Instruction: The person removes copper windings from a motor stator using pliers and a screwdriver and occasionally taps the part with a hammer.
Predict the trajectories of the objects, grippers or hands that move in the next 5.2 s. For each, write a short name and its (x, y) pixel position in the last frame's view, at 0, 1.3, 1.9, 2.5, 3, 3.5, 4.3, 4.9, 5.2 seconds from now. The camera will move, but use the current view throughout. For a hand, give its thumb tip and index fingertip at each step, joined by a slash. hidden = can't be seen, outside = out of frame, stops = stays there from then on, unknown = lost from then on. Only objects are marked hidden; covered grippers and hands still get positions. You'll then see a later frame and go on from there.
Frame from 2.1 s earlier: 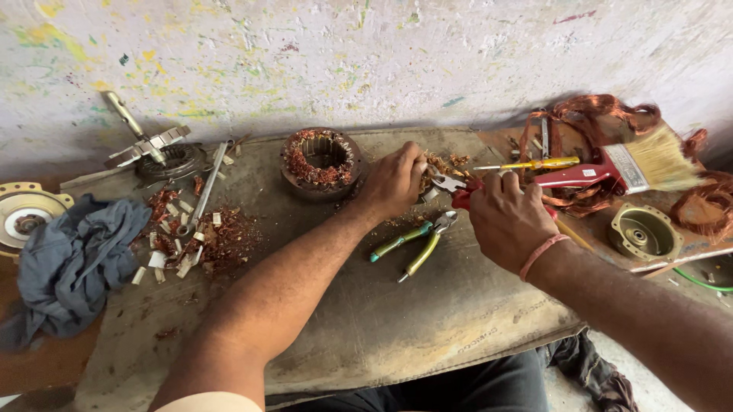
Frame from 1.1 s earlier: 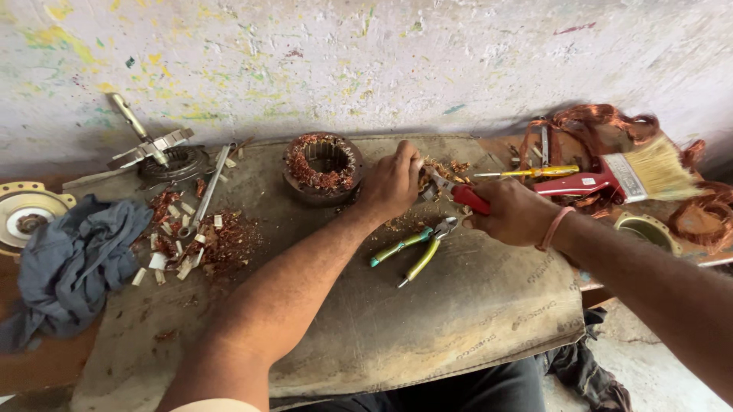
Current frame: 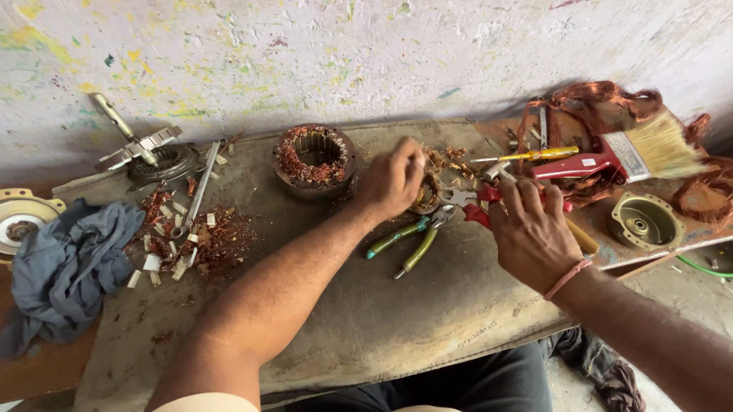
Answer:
red-handled pliers: (486, 206) (480, 217) (478, 214) (472, 215) (474, 214) (472, 215) (496, 215) (516, 221) (516, 221)
small motor stator with copper windings: (424, 192) (431, 192) (432, 190) (430, 189) (431, 189) (431, 190) (430, 177) (436, 181) (438, 182)
left hand: (421, 159)/(418, 163) (445, 211)/(438, 166) (443, 211)/(437, 166) (444, 212)/(435, 166) (443, 214)/(436, 165) (443, 214)/(438, 165) (445, 198)/(437, 157) (424, 158)/(427, 158) (432, 179)/(435, 171)
right hand: (502, 225)/(501, 202) (496, 242)/(502, 222) (491, 239)/(499, 216) (484, 234)/(491, 215) (486, 237)/(493, 218) (484, 233)/(492, 217) (474, 225)/(486, 189) (416, 206)/(445, 153) (419, 203)/(448, 152)

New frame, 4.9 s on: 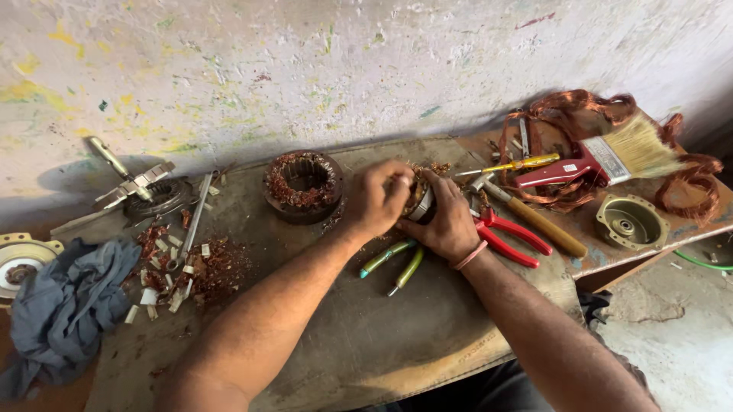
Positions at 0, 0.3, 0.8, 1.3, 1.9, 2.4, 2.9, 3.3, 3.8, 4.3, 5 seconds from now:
left hand: (406, 177)/(409, 177) (414, 197)/(416, 189) (421, 194)/(414, 190) (418, 194)/(414, 189) (409, 193)/(412, 186) (408, 193)/(409, 182) (408, 192)/(409, 170) (412, 198)/(420, 167) (411, 196)/(408, 163) (411, 198)/(410, 163) (411, 200)/(412, 154)

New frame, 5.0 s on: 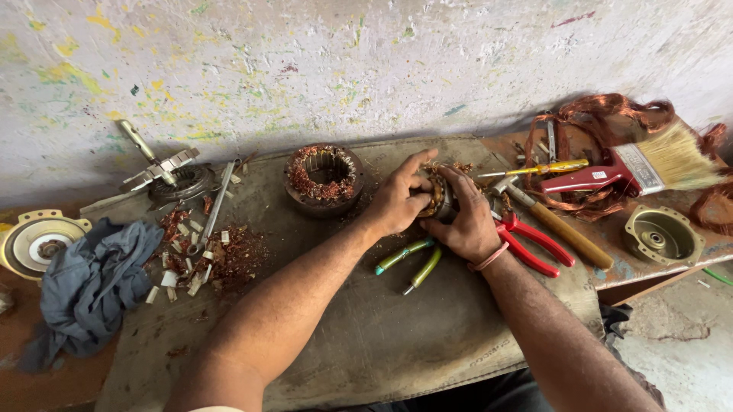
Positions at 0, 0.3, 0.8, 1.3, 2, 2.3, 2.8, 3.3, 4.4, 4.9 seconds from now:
small motor stator with copper windings: (436, 196) (439, 197) (439, 199) (435, 199) (432, 192) (435, 197) (435, 193) (430, 196) (424, 196) (420, 202)
left hand: (428, 198)/(433, 151) (428, 198)/(429, 150) (435, 203)/(432, 152) (432, 202)/(435, 155) (433, 190)/(434, 171) (418, 181)/(428, 171) (415, 176)/(427, 160) (425, 183)/(424, 163) (415, 167)/(410, 188) (408, 167)/(409, 177)
right hand: (424, 225)/(442, 166) (429, 220)/(445, 176) (440, 210)/(444, 191) (445, 200)/(449, 195) (471, 182)/(475, 169) (430, 219)/(447, 177) (426, 212)/(440, 192) (435, 214)/(439, 202) (427, 215)/(429, 194) (420, 219)/(425, 197)

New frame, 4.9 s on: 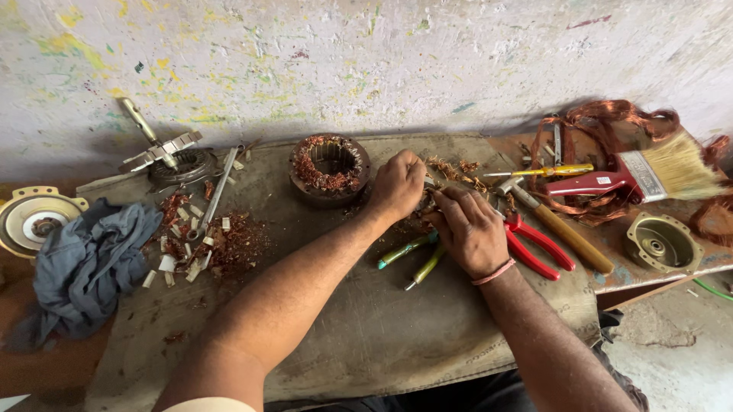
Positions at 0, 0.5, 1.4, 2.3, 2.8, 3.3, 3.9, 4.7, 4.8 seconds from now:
small motor stator with copper windings: (429, 199) (432, 203) (424, 189) (420, 188) (437, 207) (435, 210) (433, 214) stops
wooden-handled hammer: (555, 223) (555, 223) (549, 205) (483, 242) (500, 239) (487, 249) (481, 251) (541, 189) (541, 189)
left hand: (418, 164)/(419, 173) (424, 170)/(425, 169) (422, 165)/(423, 170) (424, 189)/(420, 181) (445, 198)/(437, 187) (447, 193)/(444, 190) (446, 194)/(441, 196) (436, 195)/(428, 194) (438, 204)/(422, 197)
right hand: (431, 216)/(437, 194) (443, 195)/(449, 199) (561, 210)/(562, 216) (477, 256)/(479, 213) (486, 233)/(483, 217) (474, 248)/(477, 218) (469, 252)/(475, 220) (519, 220)/(522, 205) (506, 246)/(519, 222)

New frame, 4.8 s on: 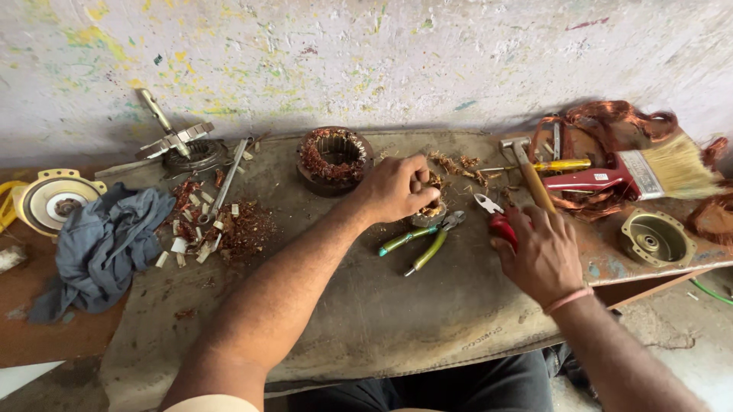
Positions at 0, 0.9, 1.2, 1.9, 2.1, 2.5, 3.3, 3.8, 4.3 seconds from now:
red-handled pliers: (504, 227) (534, 198) (490, 197) (477, 201) (470, 205) (468, 205) (478, 203) stops
small motor stator with copper windings: (427, 206) (429, 192) (424, 191) (428, 190) (426, 191) (427, 193) stops
left hand: (434, 193)/(419, 186) (433, 224)/(429, 190) (439, 209)/(423, 199) (433, 205)/(425, 196) (435, 207)/(420, 201) (432, 210)/(423, 201) (449, 177)/(419, 199) (441, 169)/(419, 194) (441, 175)/(414, 197)
right hand: (499, 235)/(513, 212) (524, 204)/(511, 183) (487, 226)/(478, 187) (510, 234)/(485, 202) (505, 238)/(490, 218) (504, 232)/(494, 224) (490, 227)/(495, 208) (485, 222)/(491, 195) (512, 224)/(488, 213)

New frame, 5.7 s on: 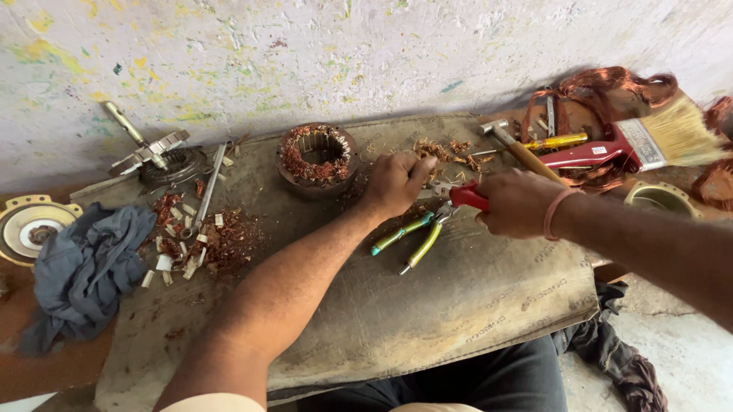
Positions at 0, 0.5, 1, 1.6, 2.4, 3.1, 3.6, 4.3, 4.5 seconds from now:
red-handled pliers: (466, 196) (465, 190) (466, 180) (499, 208) (513, 201) stops
small motor stator with copper windings: (425, 184) (420, 179) (423, 180) (421, 177) (441, 149) (445, 152) (442, 156) stops
left hand: (432, 160)/(412, 188) (422, 151)/(415, 181) (429, 152)/(415, 185) (422, 153)/(405, 181) (418, 139)/(419, 151) (436, 164)/(433, 154) (426, 164)/(424, 161) (432, 171)/(421, 162) (419, 167)/(414, 165)
right hand: (482, 220)/(485, 207) (505, 215)/(485, 202) (486, 200)/(486, 182) (503, 234)/(519, 220) (420, 171)/(452, 127) (425, 162)/(456, 123) (428, 162)/(448, 131) (423, 170)/(445, 139) (423, 168)/(446, 138)

